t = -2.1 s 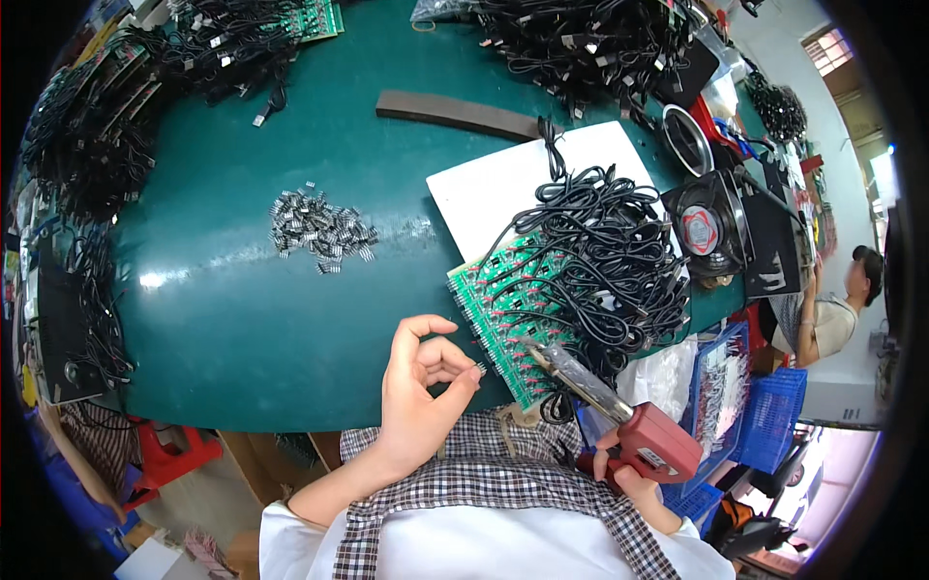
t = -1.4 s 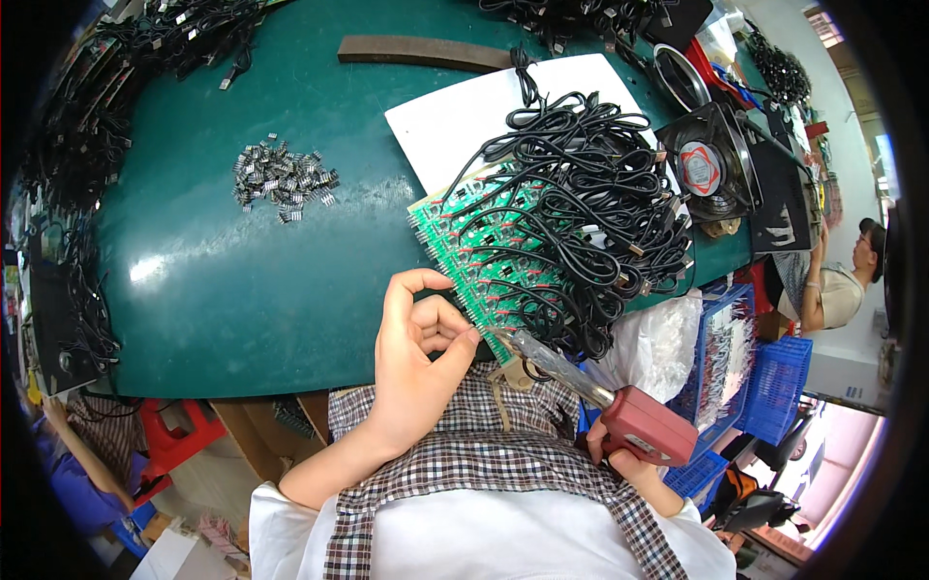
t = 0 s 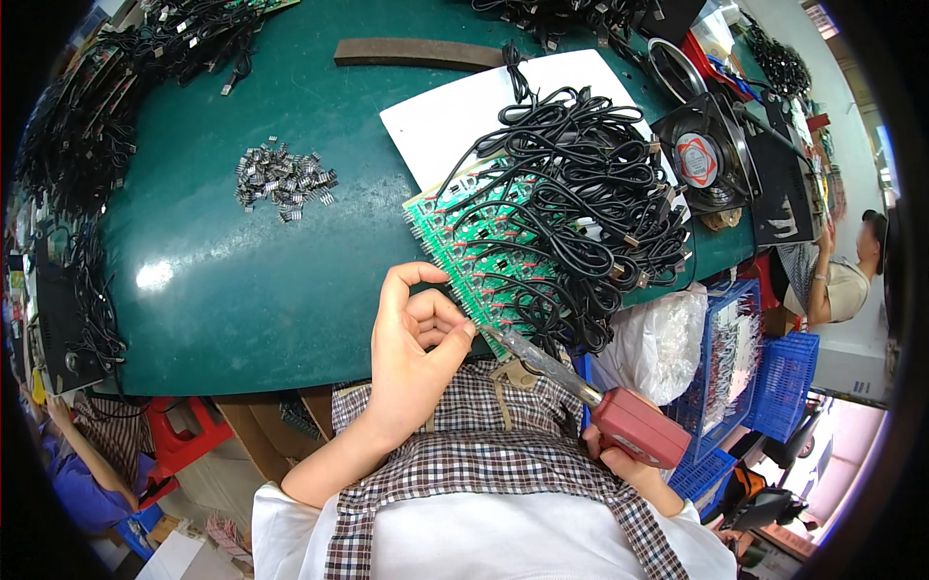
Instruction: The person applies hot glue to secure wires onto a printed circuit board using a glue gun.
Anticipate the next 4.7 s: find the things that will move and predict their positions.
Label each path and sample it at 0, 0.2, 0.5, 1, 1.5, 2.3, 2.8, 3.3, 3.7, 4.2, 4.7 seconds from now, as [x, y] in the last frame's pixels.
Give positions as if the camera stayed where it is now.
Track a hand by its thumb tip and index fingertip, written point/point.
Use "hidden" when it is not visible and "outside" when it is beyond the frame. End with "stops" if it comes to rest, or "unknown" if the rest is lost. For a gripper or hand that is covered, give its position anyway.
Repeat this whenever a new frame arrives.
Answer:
red soldering gun: [633, 425] [634, 425] [631, 426] [650, 422] [649, 419] [627, 398] [616, 377] [628, 331] [610, 334] [657, 413] [646, 426]
right hand: [591, 459]/[599, 401] [589, 457]/[599, 399] [584, 457]/[601, 396] [610, 457]/[598, 410] [616, 455]/[614, 396] [603, 435]/[597, 393] [577, 397]/[578, 357] [505, 339]/[487, 292] [500, 334]/[475, 292] [623, 448]/[612, 400] [613, 462]/[602, 410]

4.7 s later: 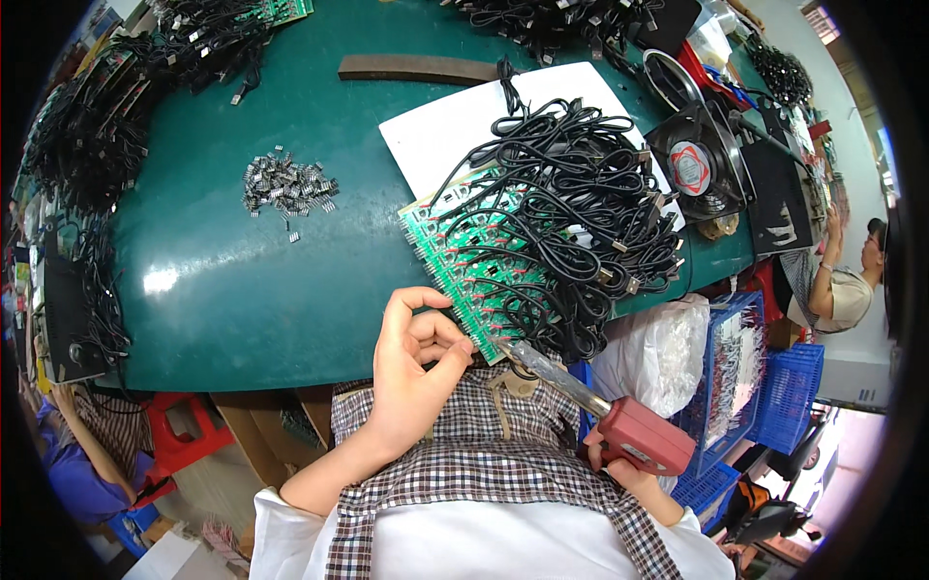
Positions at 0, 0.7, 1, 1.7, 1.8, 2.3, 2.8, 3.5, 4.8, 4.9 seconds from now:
small metal connector: [293, 236] [293, 236] [293, 236] [293, 236] [293, 236] [293, 236] [293, 236] [293, 236] [478, 360] [479, 360]
right hand: [604, 469]/[595, 418] [586, 464]/[592, 413] [581, 466]/[594, 410] [587, 467]/[599, 412] [589, 468]/[601, 413] [587, 465]/[598, 409] [592, 464]/[594, 415] [610, 459]/[604, 406] [604, 465]/[594, 428] [603, 465]/[593, 428]

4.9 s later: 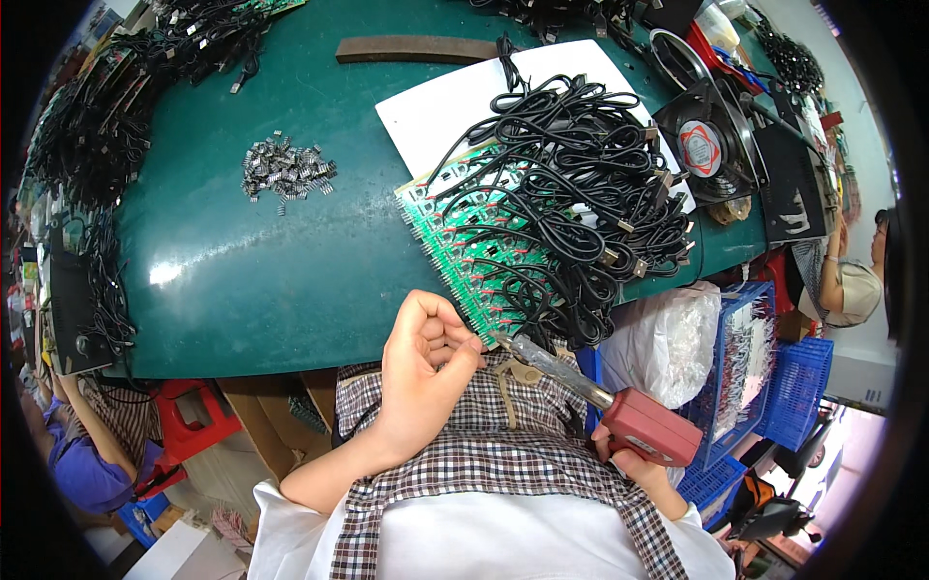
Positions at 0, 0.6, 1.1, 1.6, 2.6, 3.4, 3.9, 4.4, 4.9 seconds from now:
red soldering gun: [646, 425] [642, 429] [640, 432] [641, 431] [777, 324] [828, 273] [517, 32] [519, 34] [523, 38]
green circuit board with black cables: [476, 246] [476, 246] [476, 246] [476, 246] [476, 246] [458, 255] [465, 264] [463, 255] [455, 255]
left hand: [473, 341]/[455, 322] [473, 343]/[454, 323] [474, 340]/[452, 320] [473, 346]/[454, 321] [398, 264]/[376, 216] [427, 255]/[391, 195] [460, 316]/[386, 201] [458, 323]/[392, 204] [412, 246]/[402, 201]
right hand: [609, 457]/[599, 418] [592, 462]/[608, 405] [593, 463]/[610, 405] [595, 463]/[612, 405] [756, 317]/[775, 301] [813, 310]/[785, 227] [528, 38]/[491, 36] [528, 47]/[495, 39] [530, 48]/[492, 42]

